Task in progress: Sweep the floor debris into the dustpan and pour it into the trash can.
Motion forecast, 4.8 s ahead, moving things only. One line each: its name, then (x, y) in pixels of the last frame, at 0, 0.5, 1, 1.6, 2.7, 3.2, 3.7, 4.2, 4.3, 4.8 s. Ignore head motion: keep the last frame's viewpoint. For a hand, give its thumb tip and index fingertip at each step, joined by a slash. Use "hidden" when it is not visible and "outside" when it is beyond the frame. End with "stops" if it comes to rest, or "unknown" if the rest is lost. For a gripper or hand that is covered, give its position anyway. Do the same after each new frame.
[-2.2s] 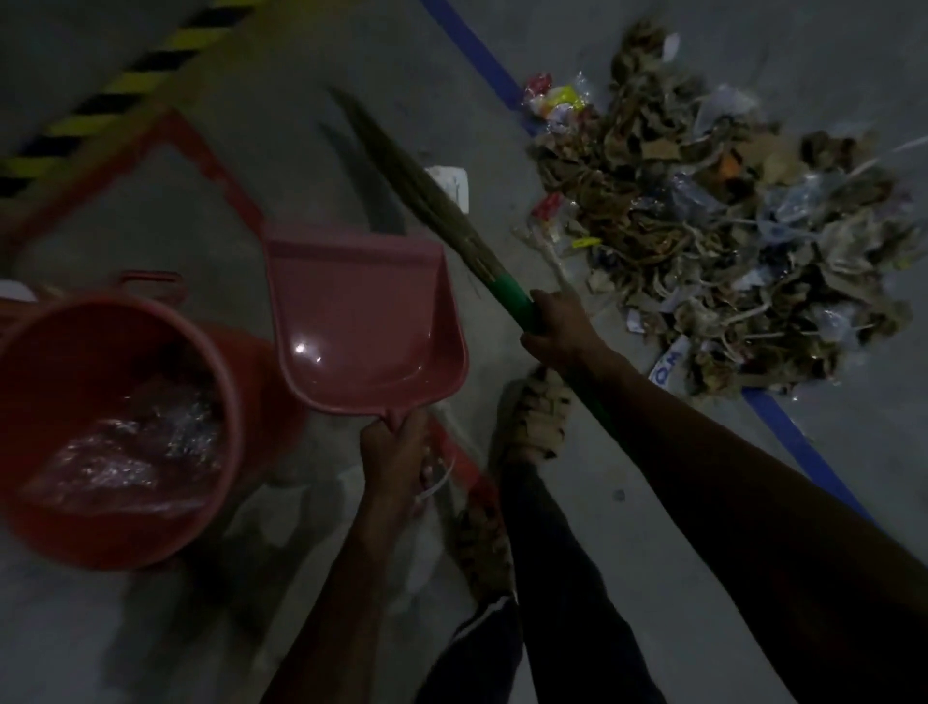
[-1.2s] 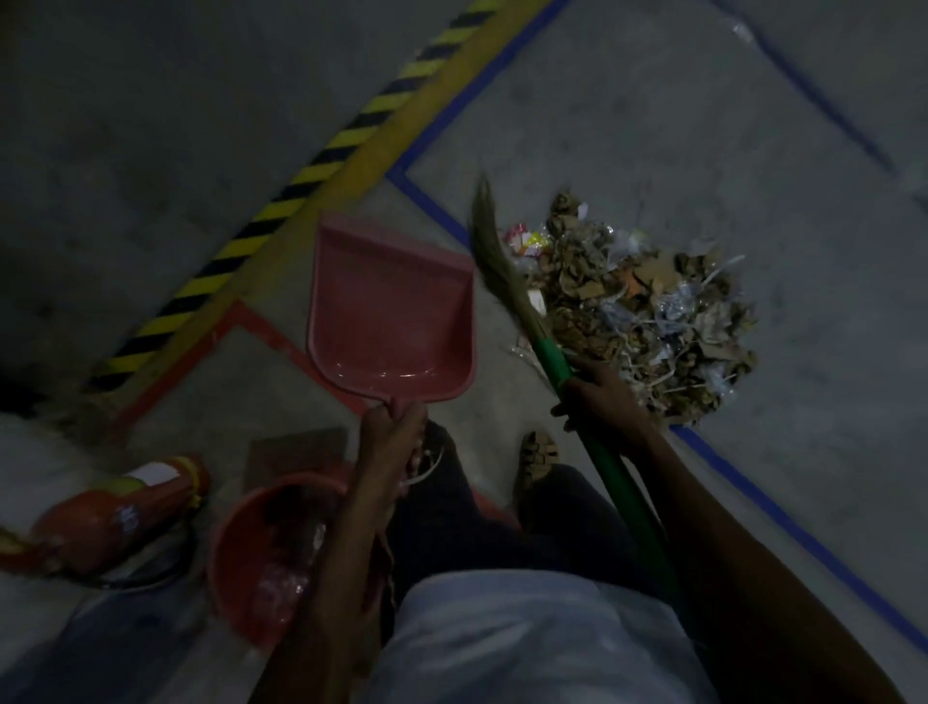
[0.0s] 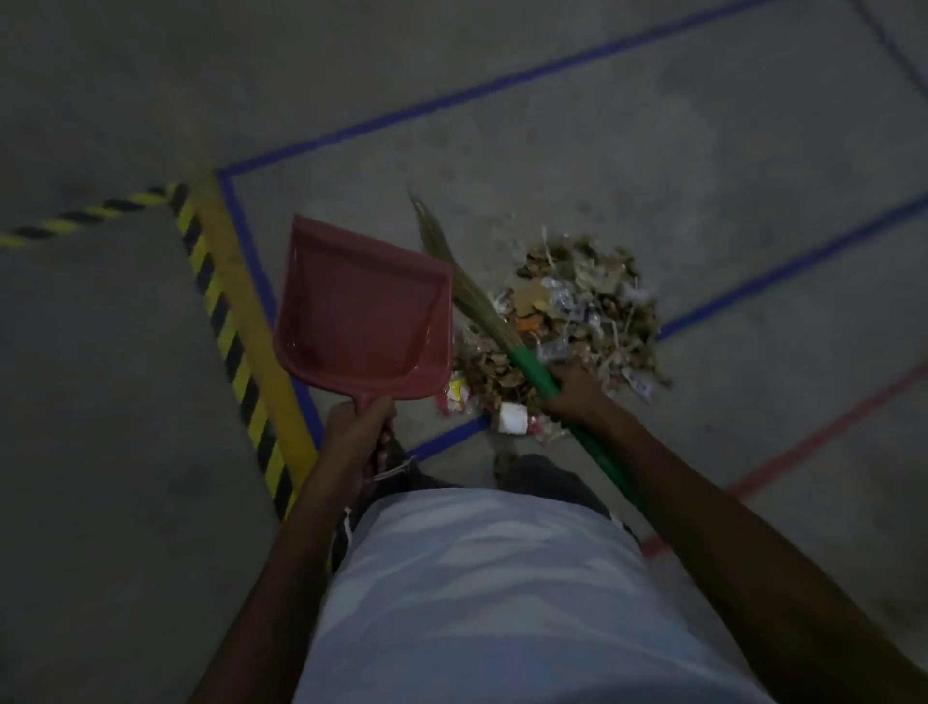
pink plastic dustpan: (365, 315) (363, 298) (415, 361) (410, 403) (439, 408) (452, 393) (424, 418) (437, 406) (440, 402) (459, 392)
grass broom with green handle: (529, 366) (475, 429) (534, 408) (515, 449) (544, 415) (530, 432) (539, 423) (529, 426) (524, 430) (546, 432)
left hand: (391, 409)/(388, 427) (363, 377)/(356, 387) (431, 412)/(430, 419) (425, 449)/(426, 455) (432, 439)/(427, 445) (429, 422)/(427, 422) (407, 450)/(404, 455) (413, 433)/(411, 434) (414, 426)/(414, 427) (433, 411)/(432, 413)
right hand: (541, 409)/(542, 387) (482, 459)/(490, 441) (544, 446)/(549, 421) (532, 483)/(531, 455) (535, 448)/(553, 431) (520, 457)/(537, 443) (527, 443)/(547, 430) (520, 447)/(535, 431) (516, 452)/(531, 436) (533, 452)/(554, 438)

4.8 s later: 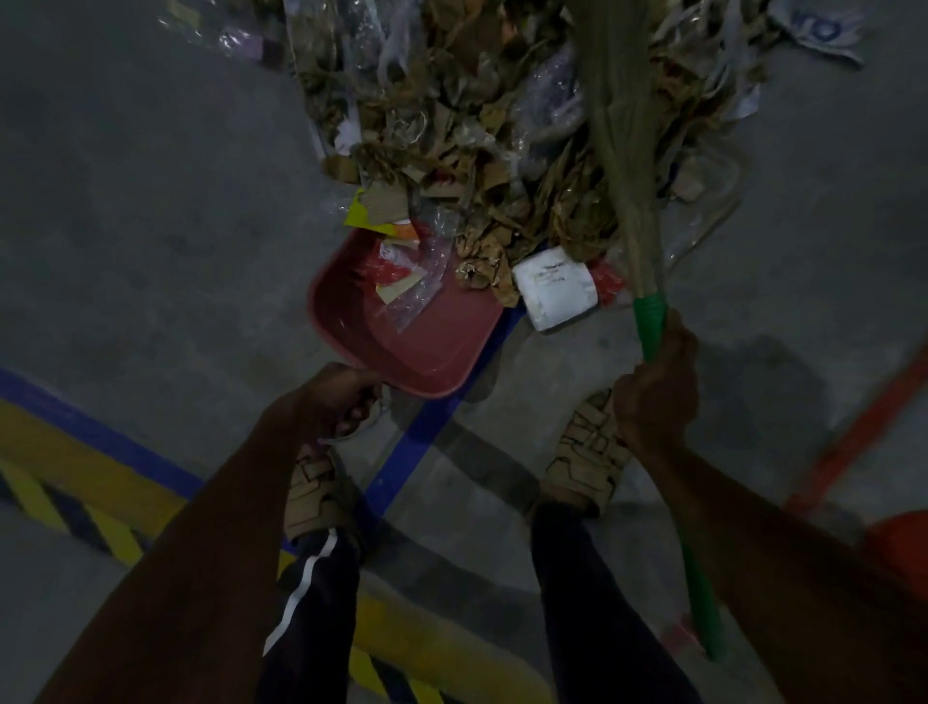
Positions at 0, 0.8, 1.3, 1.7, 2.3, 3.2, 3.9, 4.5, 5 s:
pink plastic dustpan: (410, 316) (423, 315) (410, 309) (414, 295) hidden hidden hidden hidden hidden
grass broom with green handle: (650, 311) (640, 297) (589, 355) (579, 402) (837, 640) hidden hidden hidden hidden
pile of cardboard and plastic scraps: (515, 123) (511, 130) (514, 131) (566, 71) outside stops
left hand: (377, 387)/(373, 400) (387, 382)/(380, 391) (381, 368)/(370, 380) (386, 371)/(374, 385) unknown
right hand: (637, 371)/(676, 316) (636, 367)/(659, 300) (605, 411)/(607, 356) (594, 473)/(598, 406) outside/(900, 638) unknown

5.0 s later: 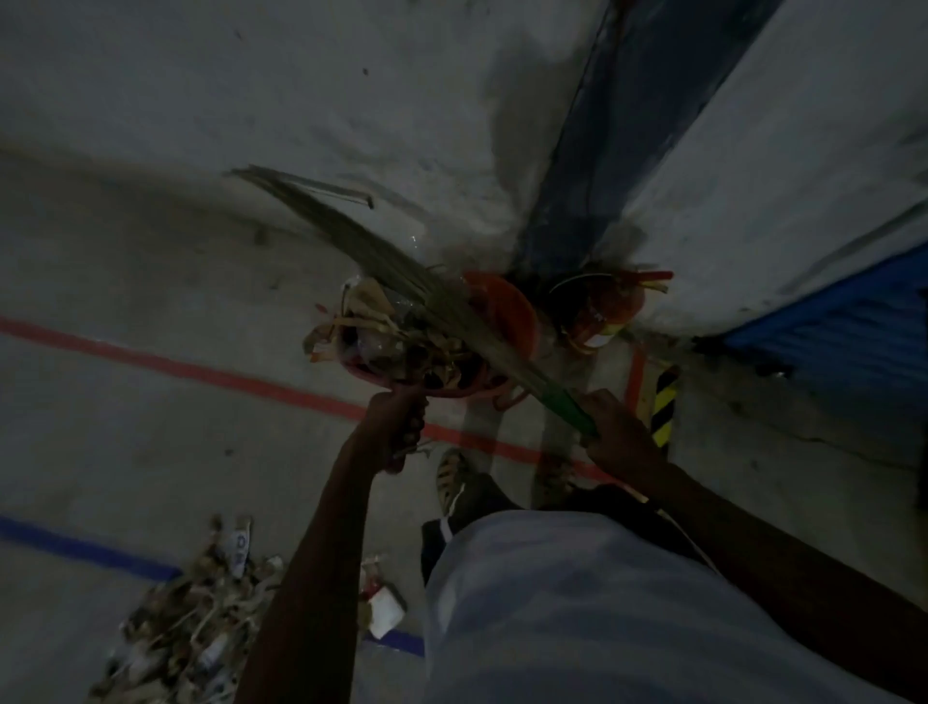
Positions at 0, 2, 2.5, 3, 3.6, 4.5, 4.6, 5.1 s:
pink plastic dustpan: (410, 341) (444, 262) (382, 258) (327, 255) (255, 204) (315, 314) (315, 328) (306, 383)
grass broom with green handle: (548, 392) (581, 330) (491, 361) (305, 396) (127, 364) (260, 388) (255, 410) (217, 491)
left hand: (422, 399)/(413, 415) (448, 323)/(433, 349) unknown
right hand: (580, 442)/(569, 394) (587, 371)/(603, 343) (465, 404)/(500, 388) (259, 411)/(296, 425) (90, 351)/(114, 384) (238, 393)/(252, 399) (234, 410)/(250, 421) (199, 478)/(203, 495)

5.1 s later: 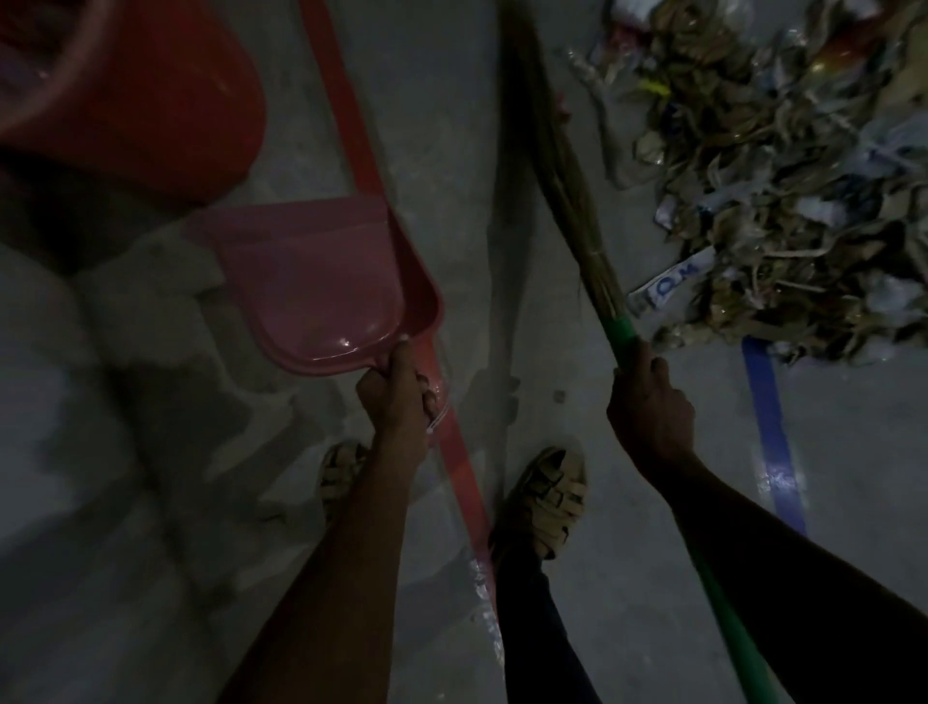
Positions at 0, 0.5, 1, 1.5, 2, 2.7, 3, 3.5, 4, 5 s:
pink plastic dustpan: (322, 284) (394, 295) (574, 177) (551, 35) outside outside outside outside outside (892, 22)
grass broom with green handle: (619, 331) (663, 364) (812, 363) (720, 167) (877, 141) outside outside outside outside outside
pile of cardboard and plastic scraps: (783, 174) (783, 174) (783, 174) (783, 174) (783, 174) (783, 174) (783, 174) (750, 212) (733, 198) (733, 198)
left hand: (407, 342)/(415, 375) (456, 364)/(458, 401) (610, 280)/(601, 318) (597, 142)/(580, 173) (689, 38)/(671, 67) outside/(922, 71) outside (908, 83)/(914, 100) outside (904, 132)/(883, 152)
right hand: (617, 375)/(638, 350) (663, 399)/(676, 376) (806, 414)/(830, 387) (715, 197)/(726, 190) (882, 178)/(902, 153) outside outside outside outside outside

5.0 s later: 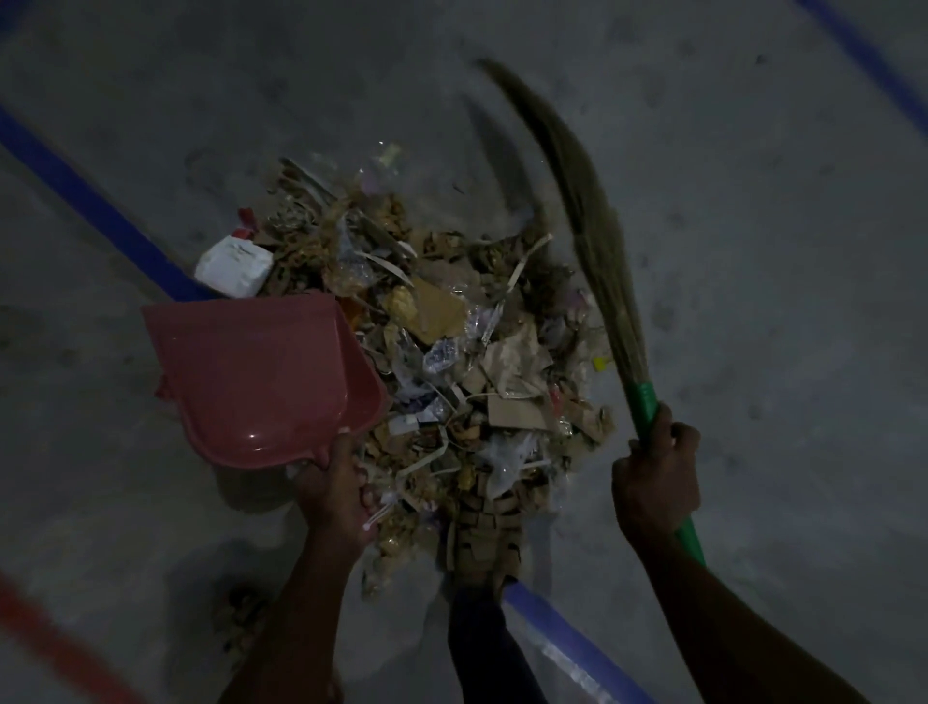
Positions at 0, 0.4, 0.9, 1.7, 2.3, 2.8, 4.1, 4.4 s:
pink plastic dustpan: (264, 377) (276, 394) (228, 424) (252, 616) (286, 686) (304, 646) (352, 573) (352, 573)
grass broom with green handle: (641, 396) (592, 432) (551, 531) (475, 608) (457, 629) (455, 613) (477, 629) (486, 631)
pile of cardboard and plastic scraps: (435, 348) (435, 348) (435, 348) (435, 348) (435, 348) (435, 348) (384, 405) (371, 436)
left hand: (350, 431)/(345, 454) (355, 449)/(360, 479) (292, 501)/(284, 530) outside outside outside (325, 621)/(300, 651) (324, 614)/(299, 645)
right hand: (626, 465)/(659, 415) (588, 488)/(607, 450) (536, 593)/(566, 550) (459, 666)/(492, 625) (444, 677)/(476, 640) (442, 655)/(473, 621) (467, 676)/(493, 634) (478, 678)/(500, 636)

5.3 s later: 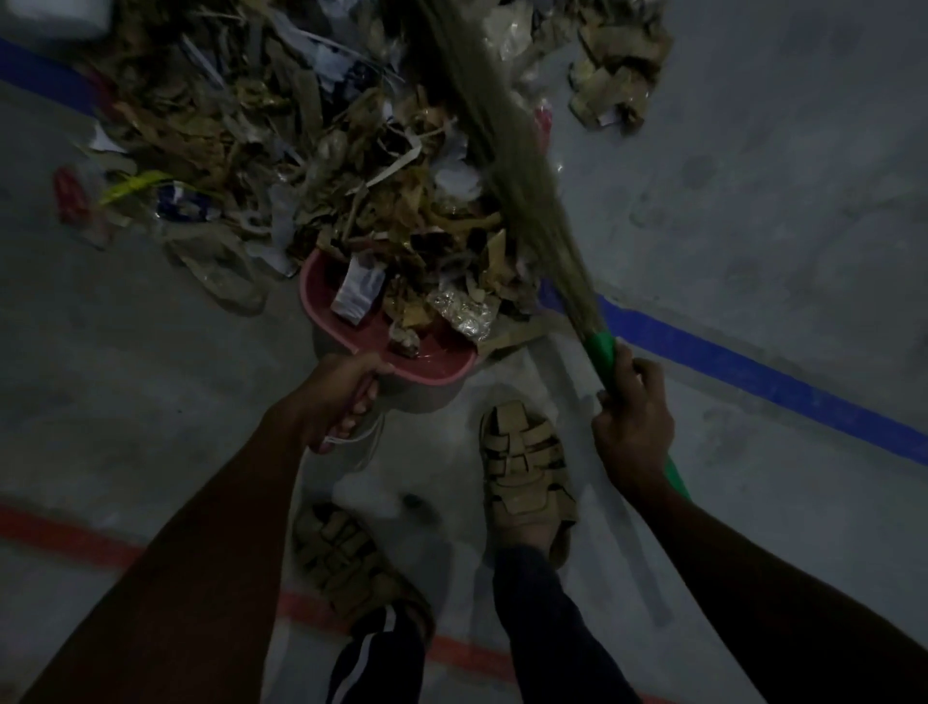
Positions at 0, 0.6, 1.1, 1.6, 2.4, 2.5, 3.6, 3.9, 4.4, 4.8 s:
pink plastic dustpan: (399, 305) (414, 296) (397, 295) outside hidden hidden hidden hidden hidden hidden
grass broom with green handle: (599, 345) (580, 354) (579, 386) (585, 603) hidden hidden hidden hidden hidden hidden
pile of cardboard and plastic scraps: (341, 138) outside stops
left hand: (389, 365)/(369, 396) (409, 358)/(393, 389) (402, 377)/(384, 419) (37, 665)/outside unknown
right hand: (605, 400)/(621, 344) (585, 415)/(595, 357) (595, 450)/(601, 387) outside/(633, 564) unknown

